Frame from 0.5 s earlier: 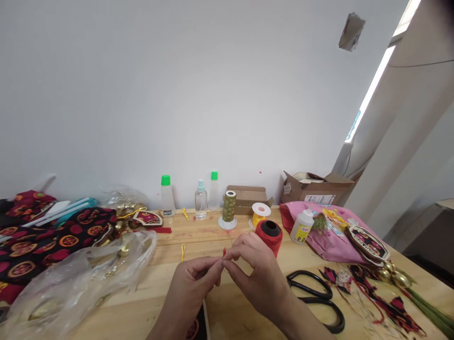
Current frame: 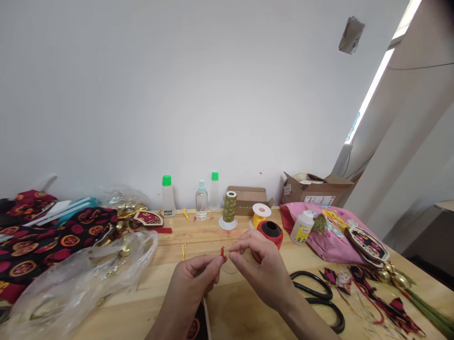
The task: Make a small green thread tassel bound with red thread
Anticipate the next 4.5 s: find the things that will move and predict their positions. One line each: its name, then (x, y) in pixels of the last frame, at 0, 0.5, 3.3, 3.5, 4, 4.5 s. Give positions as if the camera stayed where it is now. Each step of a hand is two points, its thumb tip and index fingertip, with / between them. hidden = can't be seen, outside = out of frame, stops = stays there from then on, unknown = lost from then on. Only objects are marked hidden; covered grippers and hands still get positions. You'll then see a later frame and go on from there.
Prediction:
left hand: (226, 255)/(218, 281) (226, 257)/(220, 281) (223, 255)/(214, 280) (223, 254)/(220, 279) (222, 256)/(225, 277) (227, 257)/(231, 273)
right hand: (234, 253)/(232, 256) (232, 260)/(228, 260) (230, 260)/(223, 265) (230, 260)/(223, 265) (233, 259)/(225, 262) (227, 260)/(223, 254)

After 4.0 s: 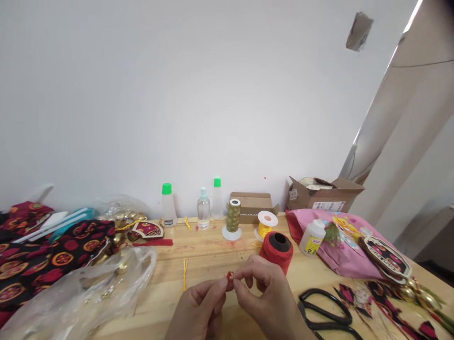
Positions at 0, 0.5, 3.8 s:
left hand: (227, 279)/(231, 301) (233, 279)/(237, 296) (238, 280)/(242, 293)
right hand: (240, 280)/(231, 284) (233, 281)/(228, 275) (239, 277)/(235, 278)

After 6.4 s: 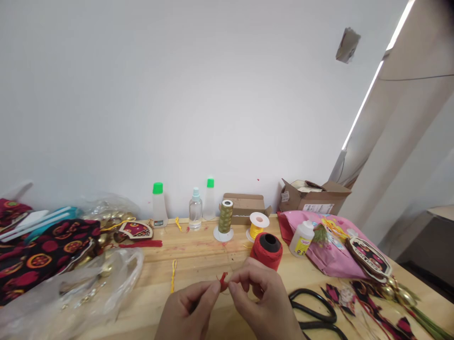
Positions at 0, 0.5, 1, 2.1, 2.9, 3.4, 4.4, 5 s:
green thread tassel with red binding: (223, 281) (221, 281) (222, 279) (217, 276) (218, 273) stops
right hand: (233, 282)/(228, 291) (234, 278)/(228, 284) (227, 284)/(219, 284) (226, 283)/(218, 280) (222, 278)/(218, 279) (229, 279)/(223, 278) (230, 281)/(223, 282) (227, 284)/(222, 285)

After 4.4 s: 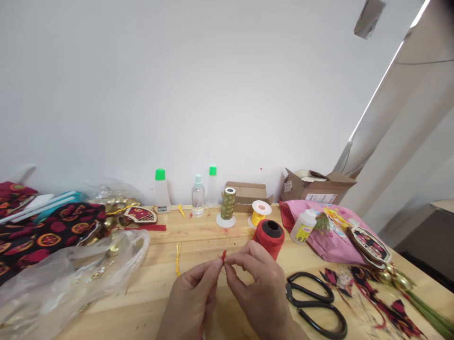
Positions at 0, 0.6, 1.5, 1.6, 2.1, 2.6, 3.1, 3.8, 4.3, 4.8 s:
left hand: (225, 260)/(225, 277) (226, 259)/(230, 266) (226, 258)/(229, 262) (224, 258)/(229, 262) (227, 259)/(230, 269) (228, 262)/(230, 263) (228, 261)/(232, 263) (227, 260)/(227, 274) stops
right hand: (232, 263)/(226, 263) (229, 265)/(224, 266) (233, 263)/(228, 263) (234, 263)/(228, 262) (234, 262)/(229, 264) (233, 264)/(229, 267) (231, 262)/(227, 272) stops

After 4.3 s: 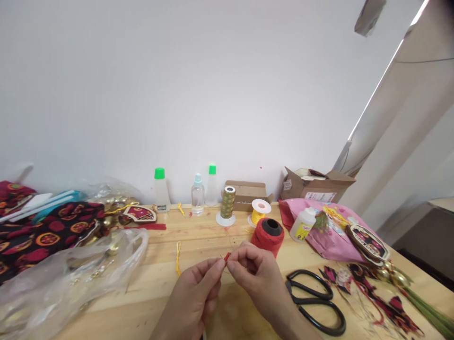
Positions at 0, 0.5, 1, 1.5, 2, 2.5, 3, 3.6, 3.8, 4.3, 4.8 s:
left hand: (228, 257)/(227, 272) (227, 258)/(229, 271) (228, 260)/(229, 273) (232, 262)/(232, 278) (230, 263)/(230, 277) (229, 261)/(228, 275) (230, 261)/(225, 264) (230, 265)/(226, 267) stops
right hand: (230, 263)/(227, 269) (228, 262)/(229, 270) (230, 265)/(228, 269) (231, 268)/(231, 271) (232, 268)/(229, 271) (232, 269)/(230, 272) (232, 267)/(228, 271) (234, 265)/(230, 271) (237, 266)/(232, 273) (240, 263)/(236, 268) (240, 262)/(235, 272)

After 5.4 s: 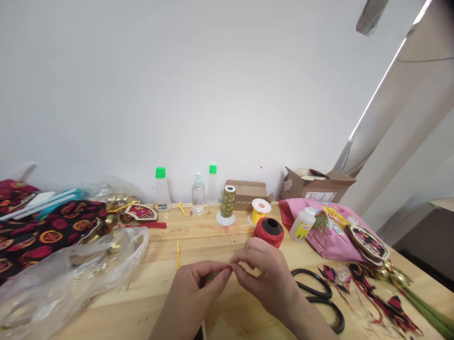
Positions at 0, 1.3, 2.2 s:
green thread tassel with red binding: (228, 267) (225, 259) (226, 258)
left hand: (234, 268)/(238, 268) (226, 257)/(230, 267) (225, 255)/(226, 266)
right hand: (238, 263)/(232, 268) (228, 261)/(223, 261) (236, 249)/(230, 247)

